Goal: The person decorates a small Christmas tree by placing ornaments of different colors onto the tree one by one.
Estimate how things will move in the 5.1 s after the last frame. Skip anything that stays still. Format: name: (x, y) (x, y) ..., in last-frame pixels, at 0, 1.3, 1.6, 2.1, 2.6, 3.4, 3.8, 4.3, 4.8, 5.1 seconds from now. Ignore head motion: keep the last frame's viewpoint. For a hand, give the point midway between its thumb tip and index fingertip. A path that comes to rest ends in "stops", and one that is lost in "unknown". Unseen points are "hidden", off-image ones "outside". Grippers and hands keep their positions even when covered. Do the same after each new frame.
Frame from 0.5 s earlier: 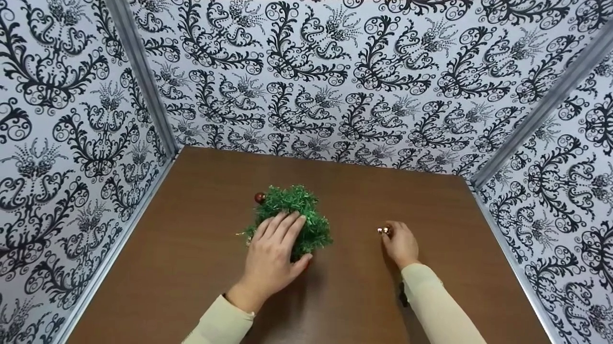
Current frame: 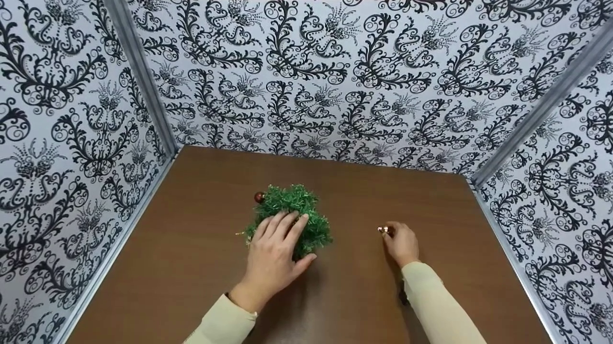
small gold ball ornament: (385, 230) (385, 230) (385, 230) (385, 230) (385, 230) (384, 229) (369, 229) (341, 240) (325, 252) (322, 253)
right hand: (388, 231) (388, 232) (387, 233) (387, 232) (387, 232) (385, 232) (371, 232) (343, 244) (327, 256) (324, 256)

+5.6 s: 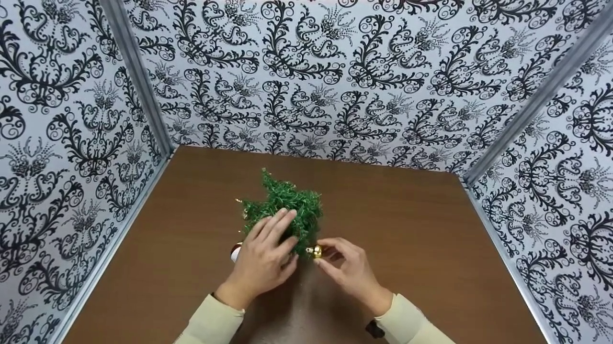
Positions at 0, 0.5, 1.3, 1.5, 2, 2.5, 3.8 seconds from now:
small gold ball ornament: (316, 251) (313, 253) (302, 255) (302, 258) (304, 251) (303, 251) (300, 258)
left hand: (296, 250) (302, 257) (302, 245) (301, 244) (296, 238) (295, 236) (295, 242)
right hand: (317, 256) (315, 259) (304, 251) (307, 246) (309, 237) stops

